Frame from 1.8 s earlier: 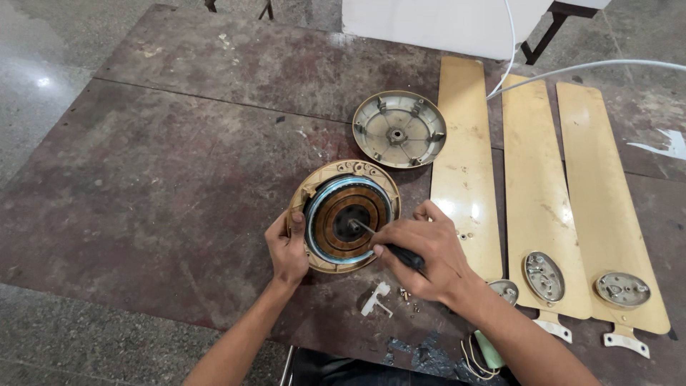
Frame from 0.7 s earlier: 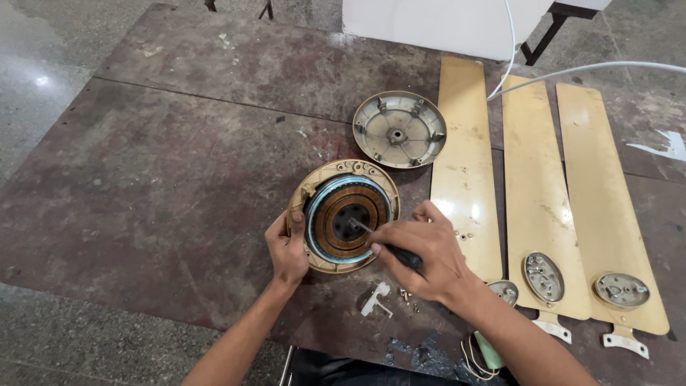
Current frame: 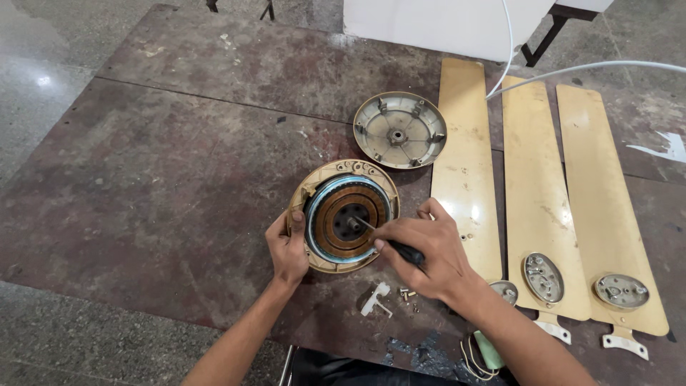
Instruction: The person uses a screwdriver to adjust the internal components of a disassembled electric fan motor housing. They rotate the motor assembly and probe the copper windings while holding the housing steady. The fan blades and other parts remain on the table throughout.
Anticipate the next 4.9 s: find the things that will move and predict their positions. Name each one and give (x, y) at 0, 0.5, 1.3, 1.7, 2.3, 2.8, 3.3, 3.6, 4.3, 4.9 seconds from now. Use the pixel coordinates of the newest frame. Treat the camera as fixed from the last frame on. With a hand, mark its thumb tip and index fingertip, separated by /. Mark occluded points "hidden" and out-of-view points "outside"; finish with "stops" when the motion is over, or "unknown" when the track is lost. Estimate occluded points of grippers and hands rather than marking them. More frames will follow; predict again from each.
black-handled screwdriver: (390, 241) (387, 253) (390, 247) (389, 241) (399, 248) (391, 254) (391, 253) (391, 254) (385, 257) (382, 256)
right hand: (380, 248)/(375, 241) (378, 250)/(373, 246) (379, 248)/(376, 242) (380, 242)/(377, 238) (392, 253)/(387, 248) (383, 256)/(378, 251) (382, 256)/(378, 250) (382, 256)/(378, 251) (378, 262)/(372, 256) (373, 260)/(365, 250)

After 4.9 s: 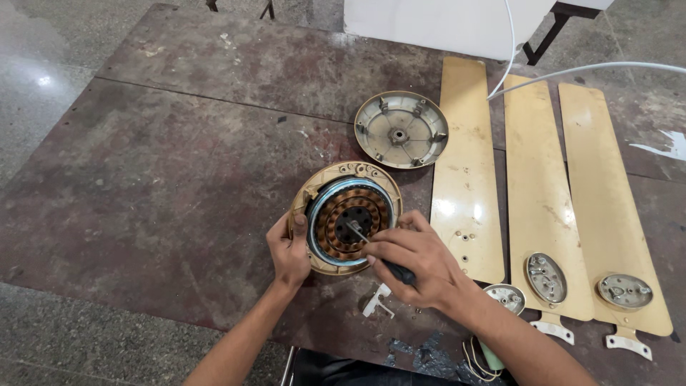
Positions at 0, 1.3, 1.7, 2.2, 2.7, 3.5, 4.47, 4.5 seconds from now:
black-handled screwdriver: (383, 257) (385, 260) (386, 257) (387, 261) (388, 261) (403, 252) (416, 245) (415, 244)
right hand: (373, 261)/(366, 252) (378, 261)/(372, 255) (380, 259)/(373, 252) (379, 260)/(374, 254) (377, 262)/(372, 257) (396, 254)/(390, 249) (406, 246)/(401, 240) (407, 246)/(402, 240)

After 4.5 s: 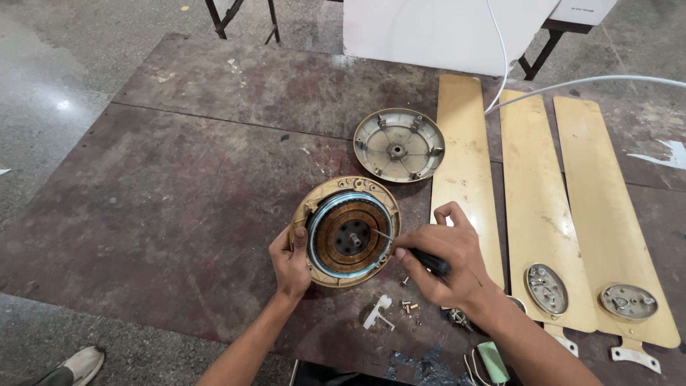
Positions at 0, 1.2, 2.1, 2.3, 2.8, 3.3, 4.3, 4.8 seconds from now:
round fan motor housing with copper windings: (345, 232) (345, 232) (346, 231) (349, 224) (353, 214) stops
black-handled screwdriver: (412, 252) (407, 220) (409, 219) (411, 216) stops
left hand: (301, 230)/(316, 226) (299, 230)/(316, 227) (301, 228)/(315, 223) (304, 213)/(318, 217) (310, 203)/(322, 207) (316, 205)/(323, 209) (315, 208)/(322, 213) (315, 207)/(322, 207)
right hand: (403, 254)/(398, 248) (395, 219)/(393, 203) (395, 218)/(394, 205) (396, 217)/(397, 205) (399, 213)/(398, 204) (399, 215)/(398, 204) (393, 225)/(399, 202) (393, 225)/(400, 201)

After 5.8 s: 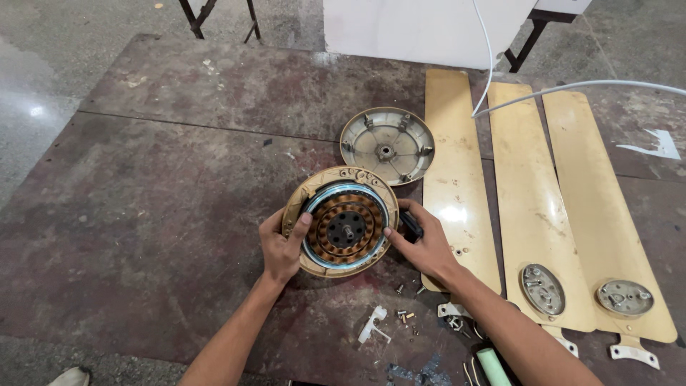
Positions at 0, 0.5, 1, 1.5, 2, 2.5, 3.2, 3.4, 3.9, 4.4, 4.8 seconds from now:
right hand: (386, 231)/(392, 205) (384, 232)/(391, 206) (383, 233)/(391, 206) (382, 238)/(391, 206) (384, 232)/(392, 205) (376, 245)/(389, 203) (380, 237)/(391, 204) (389, 224)/(391, 206) (410, 205)/(399, 204) (398, 212)/(394, 209) (395, 213)/(390, 207)

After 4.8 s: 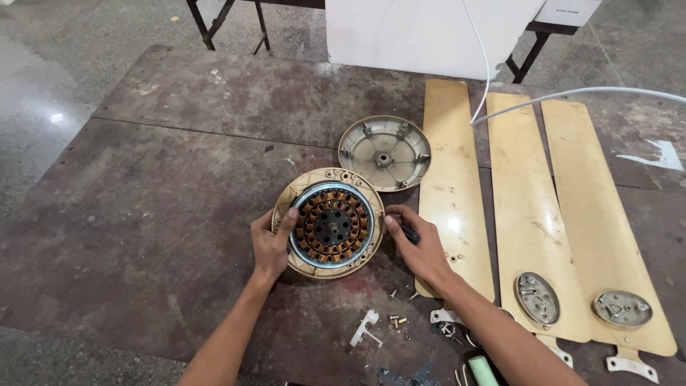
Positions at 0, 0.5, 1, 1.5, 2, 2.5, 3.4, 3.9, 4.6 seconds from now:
round fan motor housing with copper windings: (329, 223) (330, 222) (325, 225) (292, 209) (298, 216) stops
black-handled screwdriver: (400, 225) (403, 225) (412, 217) (406, 218) (379, 238) stops
round maroon and gold motor cover: (385, 154) (385, 154) (385, 154) (385, 154) (385, 154) (398, 161) (425, 197) (450, 231) (446, 227)
left hand: (294, 210)/(302, 211) (294, 212)/(301, 213) (293, 210)/(295, 209) (258, 196)/(259, 203) (249, 204)/(239, 184) (351, 267)/(365, 255) (415, 238)/(402, 214) (438, 276)/(425, 221) (414, 269)/(430, 231)
right hand: (387, 219)/(384, 213) (390, 218)/(387, 214) (403, 202)/(391, 216) (393, 219)/(392, 215) (419, 235)/(401, 214) (409, 208)/(405, 195) (428, 227)/(439, 190) (440, 252)/(464, 217) (452, 246)/(433, 234)

